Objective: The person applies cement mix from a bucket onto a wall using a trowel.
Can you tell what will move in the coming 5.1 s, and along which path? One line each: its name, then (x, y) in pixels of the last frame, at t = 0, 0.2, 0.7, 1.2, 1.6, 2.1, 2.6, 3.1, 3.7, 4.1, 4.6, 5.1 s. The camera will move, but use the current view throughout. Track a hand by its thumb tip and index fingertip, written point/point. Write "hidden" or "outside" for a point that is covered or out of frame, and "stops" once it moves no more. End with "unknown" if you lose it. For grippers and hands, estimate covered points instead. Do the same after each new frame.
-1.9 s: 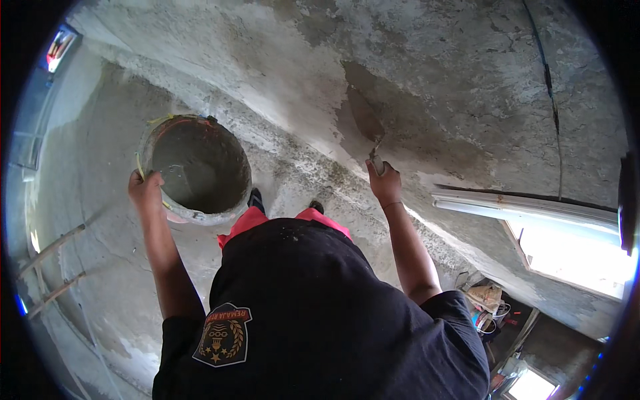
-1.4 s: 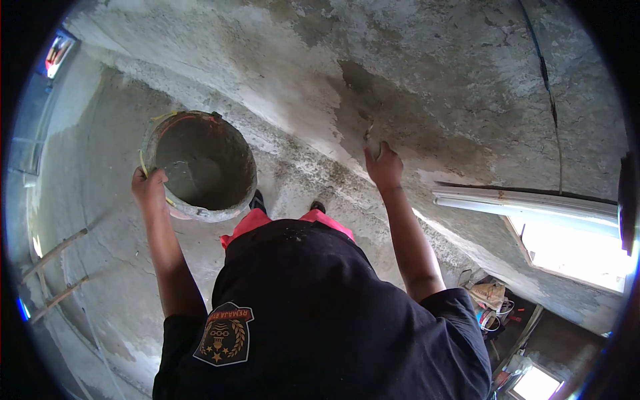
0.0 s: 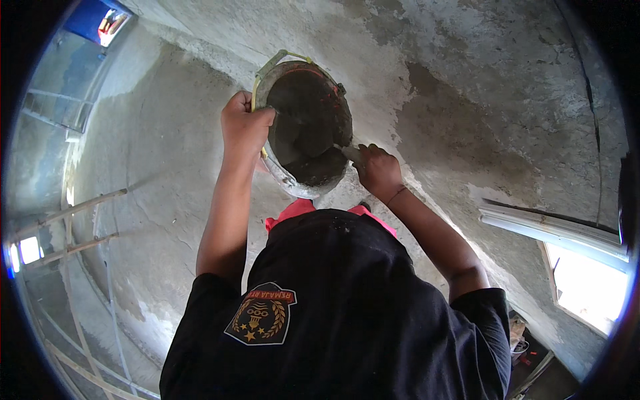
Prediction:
cement bucket with yellow handle: (303, 128) (306, 128) (306, 126) (306, 125) (304, 124) (306, 124) (303, 122) (300, 120) (290, 129) (287, 129) (271, 123) (265, 122)
pointed metal trowel: (328, 146) (335, 148) (357, 159) (360, 159) (362, 161) (380, 153) (407, 134) (413, 120) (426, 134) (430, 115) (434, 118) (436, 128)
left hand: (268, 113)/(264, 109) (268, 112)/(266, 106) (268, 107)/(264, 101) (269, 104)/(265, 100) (270, 108)/(266, 103) (272, 112)/(269, 103) (268, 110)/(262, 104) (262, 109)/(256, 101) (247, 121)/(242, 116) (246, 125)/(243, 119) (235, 116)/(231, 112) (231, 114)/(227, 110)
right hand: (360, 163)/(363, 154) (372, 174)/(375, 159) (387, 197)/(397, 181) (388, 202)/(400, 189) (385, 201)/(398, 189) (394, 196)/(408, 186) (409, 175)/(424, 171) (410, 160)/(411, 170) (424, 174)/(420, 183) (426, 153)/(436, 158) (430, 157)/(442, 162) (431, 168)/(441, 171)

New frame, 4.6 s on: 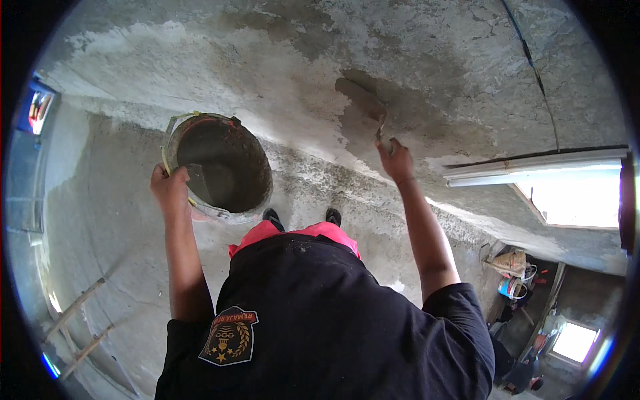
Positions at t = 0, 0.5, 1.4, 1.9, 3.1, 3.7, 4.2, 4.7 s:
cement bucket with yellow handle: (218, 168) (211, 168) (215, 173) (228, 168) (203, 168) stops
pointed metal trowel: (369, 106) (374, 115) (363, 118) (361, 119) (372, 122) (371, 119) (390, 119) (374, 119)
left hand: (182, 173)/(177, 170) (177, 172)/(172, 169) (174, 184)/(168, 179) (186, 181)/(177, 172) (166, 178)/(160, 171) (162, 181)/(156, 178) (163, 181)/(158, 179) (164, 176)/(159, 174)
right hand: (378, 144)/(391, 144) (382, 154)/(393, 152) (370, 154)/(379, 152) (369, 156)/(378, 155) (379, 153)/(389, 155) (379, 149)/(390, 151) (398, 153)/(409, 155) (380, 147)/(393, 147)

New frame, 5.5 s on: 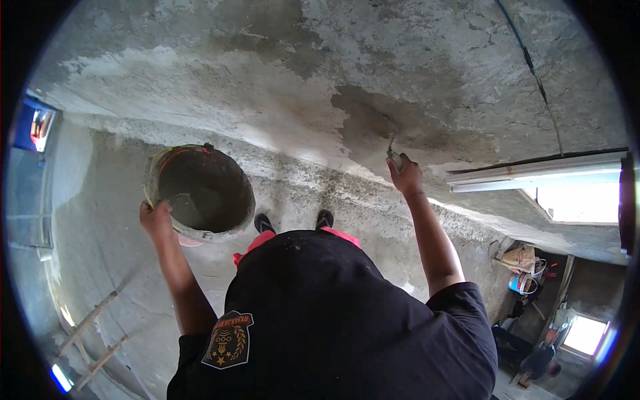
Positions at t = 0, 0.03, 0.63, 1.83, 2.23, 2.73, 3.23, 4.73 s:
cement bucket with yellow handle: (200, 192) (200, 192) (203, 190) (207, 194) (208, 193) (215, 186) (236, 176) (277, 154)
pointed metal trowel: (382, 127) (380, 128) (363, 138) (359, 139) (361, 137) (348, 145) (273, 182) (318, 178)
left hand: (165, 205)/(160, 201) (166, 205)/(161, 200) (165, 202)/(160, 199) (166, 206)/(159, 198) (167, 205)/(161, 199) (175, 195)/(170, 192) (199, 175)/(195, 172) (245, 149)/(241, 140)
right hand: (385, 163)/(396, 162) (387, 161)/(398, 160) (377, 170)/(387, 167) (372, 170)/(382, 169) (377, 169)/(386, 167) (366, 179)/(375, 176) (304, 192)/(311, 178) (354, 201)/(359, 186)

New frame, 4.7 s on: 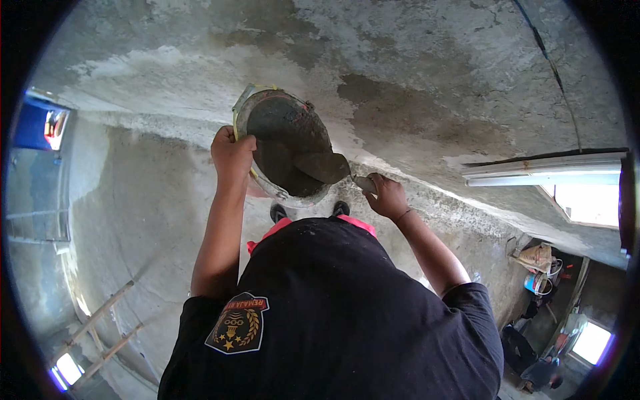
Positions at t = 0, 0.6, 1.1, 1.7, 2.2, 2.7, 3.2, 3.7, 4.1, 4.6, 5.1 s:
cement bucket with yellow handle: (284, 146) (299, 140) (302, 134) (286, 143) (263, 162) (251, 173) (238, 177) (234, 183) stops
pointed metal trowel: (330, 169) (350, 155) (371, 128) (376, 120) (385, 133) (395, 133) (381, 138) (387, 135) (387, 133) (389, 137) (390, 132)
left hand: (251, 141)/(248, 133) (274, 118)/(266, 129) (272, 112)/(268, 125) (252, 125)/(250, 137) (228, 146)/(227, 157) (216, 159)/(216, 169) (200, 168)/(201, 179) (191, 178)/(193, 184) (191, 177)/(193, 184) stops
right hand: (366, 193)/(371, 178) (380, 182)/(387, 170) (395, 160)/(402, 150) (397, 150)/(406, 155) (398, 163)/(408, 166) (408, 164)/(416, 170) (392, 171)/(403, 172) (393, 171)/(403, 173) (396, 162)/(408, 163) (400, 169)/(413, 169) (401, 166)/(413, 166)

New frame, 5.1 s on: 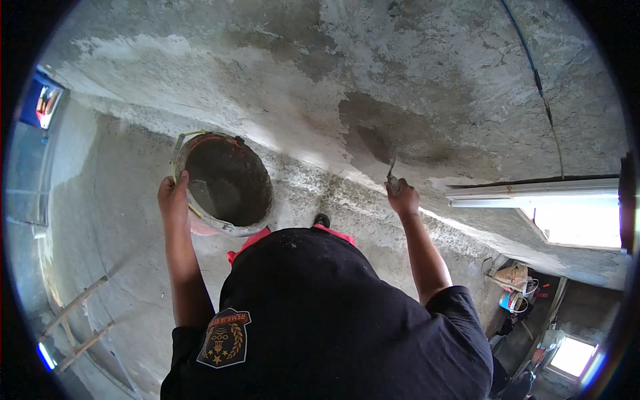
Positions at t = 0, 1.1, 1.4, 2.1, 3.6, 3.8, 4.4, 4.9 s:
cement bucket with yellow handle: (223, 184) (219, 188) (219, 188) (217, 189) (225, 185) (227, 183) (230, 173) (228, 173)
pointed metal trowel: (379, 149) (377, 137) (379, 148) (365, 132) (360, 138) (371, 148) (371, 151) (386, 153)
left hand: (183, 170)/(183, 181) (179, 175)/(181, 184) (178, 176)/(179, 185) (176, 175)/(178, 184) (195, 177)/(189, 180) (194, 185)/(187, 178) (196, 174)/(193, 167) (196, 174)/(193, 166)
right hand: (387, 182)/(399, 183) (382, 173)/(393, 176) (382, 185)/(393, 187) (372, 163)/(386, 161) (368, 171)/(381, 173) (377, 178)/(390, 182) (380, 183)/(389, 186) (393, 186)/(404, 188)

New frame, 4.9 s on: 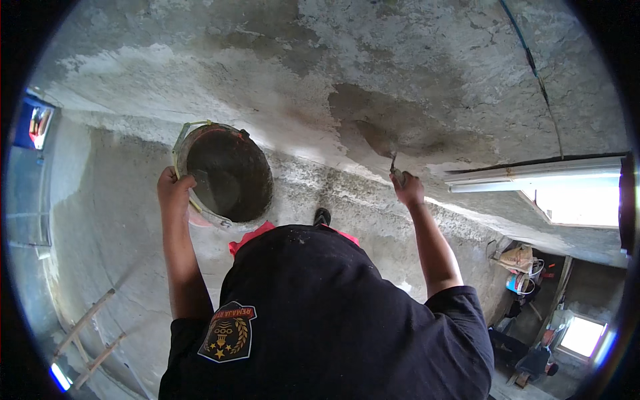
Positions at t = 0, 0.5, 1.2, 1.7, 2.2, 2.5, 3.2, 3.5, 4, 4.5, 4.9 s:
cement bucket with yellow handle: (223, 176) (224, 181) (228, 184) (230, 186) (232, 189) (228, 190) (231, 190) (229, 192) stops
pointed metal trowel: (381, 143) (373, 145) (368, 141) (377, 129) (368, 135) (377, 124) (346, 135) (375, 122) (380, 125) (370, 120) (339, 130)
left hand: (191, 180)/(187, 172) (192, 185)/(188, 178) (194, 186)/(190, 179) (195, 190)/(191, 183) (196, 191)/(191, 183) (191, 195)/(187, 186) (194, 195)/(190, 187) (192, 198)/(187, 190) (189, 201)/(185, 190) (188, 202)/(184, 193) (188, 203)/(184, 196)
right hand: (391, 176)/(401, 177) (384, 180)/(394, 181) (381, 171)/(393, 172) (384, 163)/(395, 165) (378, 164)/(389, 167) (381, 161)/(389, 164) (361, 164)/(371, 166) (375, 156)/(382, 159) (377, 164)/(382, 166) (367, 157)/(371, 161) (351, 165)/(359, 170)

